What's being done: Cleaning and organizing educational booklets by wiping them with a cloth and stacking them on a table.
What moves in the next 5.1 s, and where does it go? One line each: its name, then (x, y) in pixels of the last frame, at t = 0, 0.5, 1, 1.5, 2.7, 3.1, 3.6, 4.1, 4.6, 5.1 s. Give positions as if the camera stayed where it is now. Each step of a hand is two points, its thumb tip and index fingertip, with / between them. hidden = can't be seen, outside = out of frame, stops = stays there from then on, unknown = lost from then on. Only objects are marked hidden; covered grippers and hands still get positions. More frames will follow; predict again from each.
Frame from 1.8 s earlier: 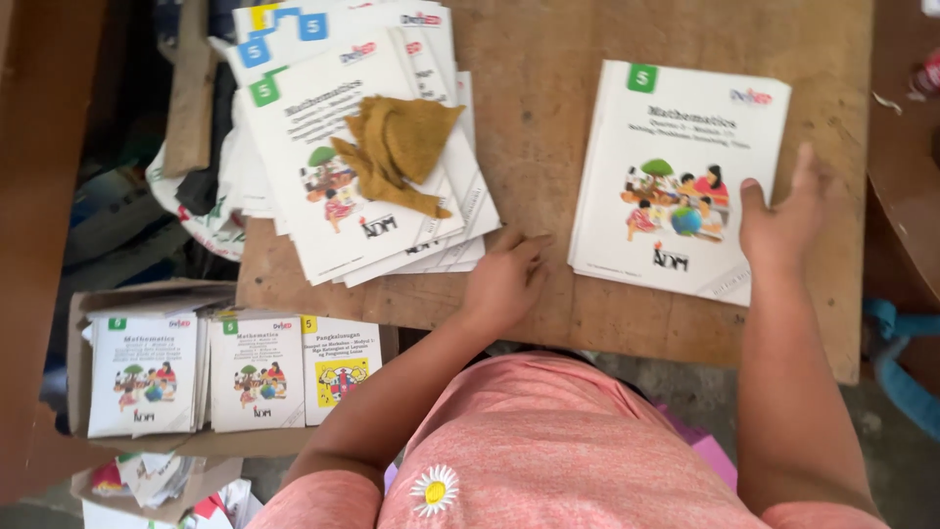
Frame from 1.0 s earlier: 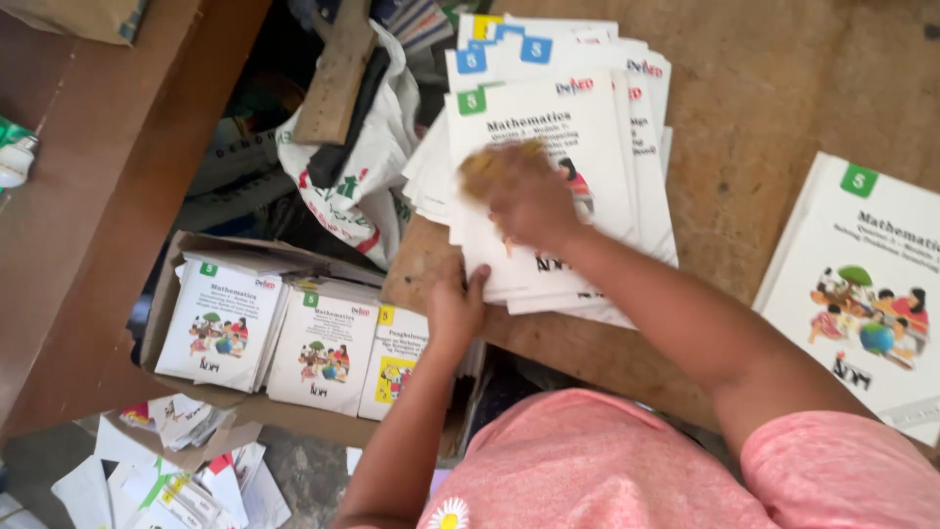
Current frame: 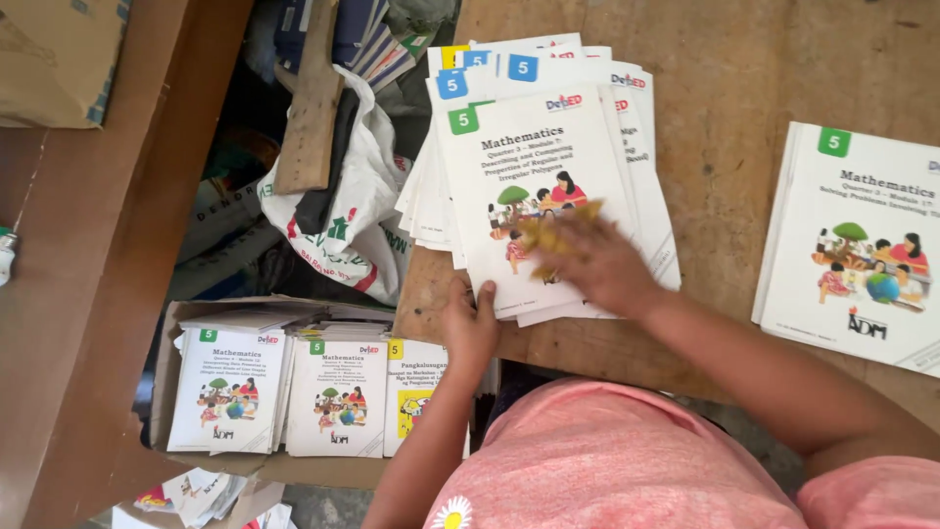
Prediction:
mustard yellow cloth: (555, 235) (571, 210) (527, 171) (460, 145) (692, 136) (579, 109) (500, 97) (540, 76) (572, 188) (588, 206)
Mathematics booklet on polygons: (538, 198) (539, 202) (533, 203) (523, 198) (511, 157) (515, 193) (525, 208) (518, 197) (385, 152) (765, 154)
left hand: (487, 286)/(478, 293) (508, 299)/(481, 300) (501, 303)/(476, 280) (496, 304)/(476, 288) (540, 275)/(549, 268) (543, 305)/(553, 301) (546, 306)/(553, 303) (535, 305)/(545, 301) (322, 248)/(329, 268) (633, 261)/(621, 229)
right hand: (552, 264)/(532, 249) (553, 232)/(550, 202) (522, 194)/(513, 176) (458, 185)/(447, 163) (711, 144)/(703, 125) (551, 152)/(545, 117) (484, 147)/(472, 121) (535, 100)/(526, 78) (591, 177)/(581, 167) (848, 216)/(899, 162)

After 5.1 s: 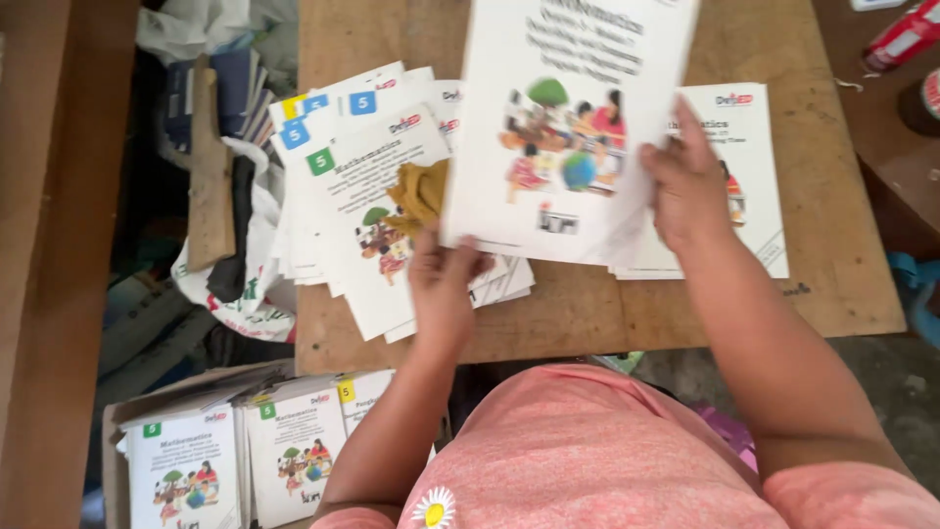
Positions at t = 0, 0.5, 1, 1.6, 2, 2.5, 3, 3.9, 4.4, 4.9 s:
mustard yellow cloth: (420, 198) (420, 198) (420, 198) (340, 160) (323, 137) (415, 132) (461, 176) (364, 124) (462, 146) (523, 150)
Mathematics booklet on polygons: (570, 118) (693, 182) (701, 174) stops
Mathematics booklet on volume: (379, 220) (379, 220) (379, 220) (333, 220) (323, 218) (333, 218) (331, 223) (334, 226) (314, 243) (226, 220)
left hand: (468, 237)/(453, 212) (605, 274)/(598, 248) (396, 311)/(344, 309) (396, 312)/(376, 309) (391, 313)/(376, 312) (389, 313)/(373, 308) (372, 312)/(363, 300) (381, 317)/(373, 306) (377, 312)/(367, 308) (360, 272)/(365, 270)
right hand: (638, 152)/(666, 98) (767, 186)/(780, 147) (479, 197)/(483, 136) (347, 188)/(336, 174) (326, 163)/(318, 156) (412, 167)/(399, 144) (469, 213)/(449, 190) (362, 155)/(348, 135) (470, 161)/(463, 133) (529, 124)/(534, 113)

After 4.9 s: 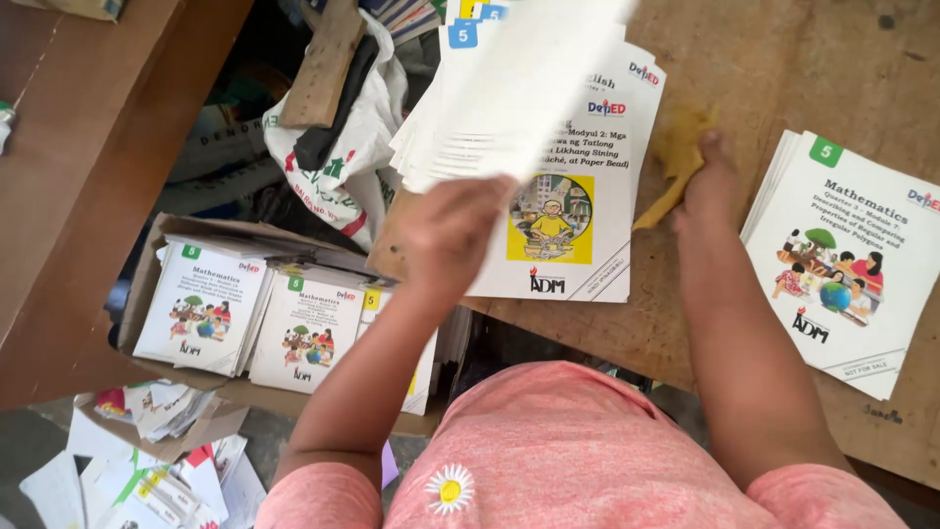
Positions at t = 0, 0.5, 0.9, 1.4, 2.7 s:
mustard yellow cloth: (679, 154) (589, 72) (483, 79) (518, 146) (646, 163)
Mathematics booklet on volume: (521, 88) (508, 142) (519, 149) (517, 147) (825, 191)
left hand: (497, 202)/(506, 203) (522, 269)/(530, 266) (525, 268)/(531, 267) (527, 274)/(526, 276) (656, 240)/(657, 232)
right hand: (702, 131)/(707, 123) (576, 116)/(574, 74) (478, 109)/(480, 108) (518, 181)/(508, 174) (860, 225)/(900, 213)

